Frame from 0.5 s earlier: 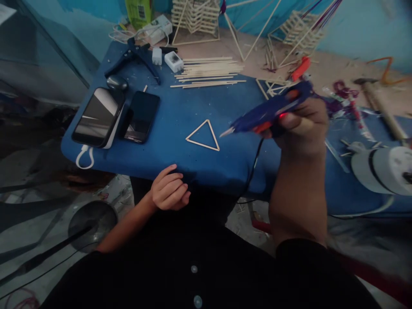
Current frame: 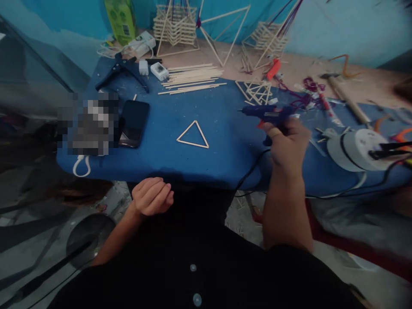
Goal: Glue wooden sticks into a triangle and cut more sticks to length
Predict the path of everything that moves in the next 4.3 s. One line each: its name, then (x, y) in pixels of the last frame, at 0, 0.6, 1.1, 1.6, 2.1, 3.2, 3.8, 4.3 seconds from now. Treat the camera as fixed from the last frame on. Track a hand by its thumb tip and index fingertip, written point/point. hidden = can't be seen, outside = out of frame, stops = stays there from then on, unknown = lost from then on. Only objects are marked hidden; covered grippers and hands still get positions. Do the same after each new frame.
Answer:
left hand: (169, 191)/(172, 189) (164, 173)/(163, 167) (187, 146)/(185, 117) (191, 144)/(190, 119) (188, 144)/(190, 120) (189, 145)/(191, 115) stops

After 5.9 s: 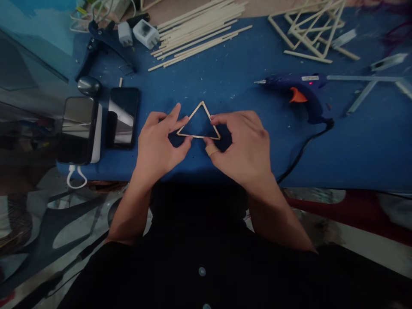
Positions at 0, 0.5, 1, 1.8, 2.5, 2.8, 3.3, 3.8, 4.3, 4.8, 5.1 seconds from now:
left hand: (187, 137)/(186, 99) (187, 137)/(186, 101) (187, 138)/(184, 95) (186, 140)/(185, 100) (186, 140)/(186, 103) (186, 141)/(185, 100) (185, 142)/(185, 96) (187, 141)/(181, 94) (186, 141)/(183, 95) (184, 140)/(189, 106) (184, 139)/(187, 108)
right hand: (210, 139)/(207, 127) (210, 138)/(207, 126) (209, 139)/(207, 125) (210, 143)/(207, 128) (207, 141)/(202, 141) (207, 139)/(201, 141) (207, 139)/(201, 141) (207, 140)/(203, 127) (207, 140)/(203, 126) (244, 128)/(233, 126) (227, 123)/(216, 125)

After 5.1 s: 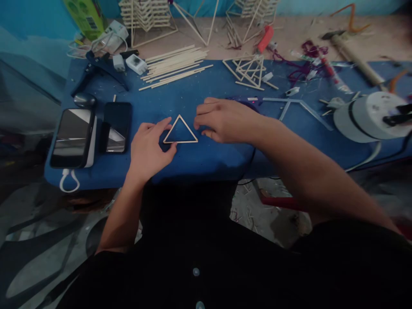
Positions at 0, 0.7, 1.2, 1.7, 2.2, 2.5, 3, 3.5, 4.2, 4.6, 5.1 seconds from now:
left hand: (172, 143)/(173, 118) (171, 145)/(173, 117) (172, 148)/(175, 119) (174, 147)/(173, 120) (176, 147)/(174, 122) (178, 147)/(177, 129) (193, 150)/(181, 127) (192, 145)/(180, 127) (186, 150)/(177, 115) (176, 144)/(173, 107) (176, 143)/(173, 105)
right hand: (204, 130)/(196, 131) (211, 137)/(212, 139) (236, 160)/(237, 163) (339, 202)/(345, 208) (239, 169)/(235, 163) (195, 140)/(191, 133) (190, 142)/(183, 135) (190, 143)/(183, 135) (190, 144)/(183, 132) (192, 143)/(185, 129) (192, 142)/(187, 122)

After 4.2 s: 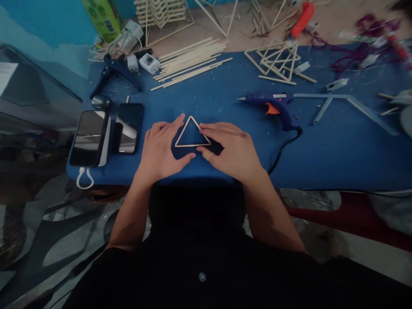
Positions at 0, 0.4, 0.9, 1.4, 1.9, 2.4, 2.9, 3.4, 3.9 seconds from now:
left hand: (195, 153)/(188, 116) (185, 146)/(183, 108) (185, 146)/(184, 105) (185, 146)/(186, 105) (187, 145)/(188, 105) (189, 144)/(191, 106) (191, 144)/(187, 102) (188, 144)/(180, 98) (190, 144)/(186, 99)
right hand: (201, 147)/(194, 134) (202, 146)/(196, 130) (202, 145)/(198, 123) (203, 146)/(197, 128) (202, 146)/(194, 127) (202, 147)/(193, 125) (202, 146)/(196, 125) (199, 148)/(198, 121) (200, 146)/(194, 123)

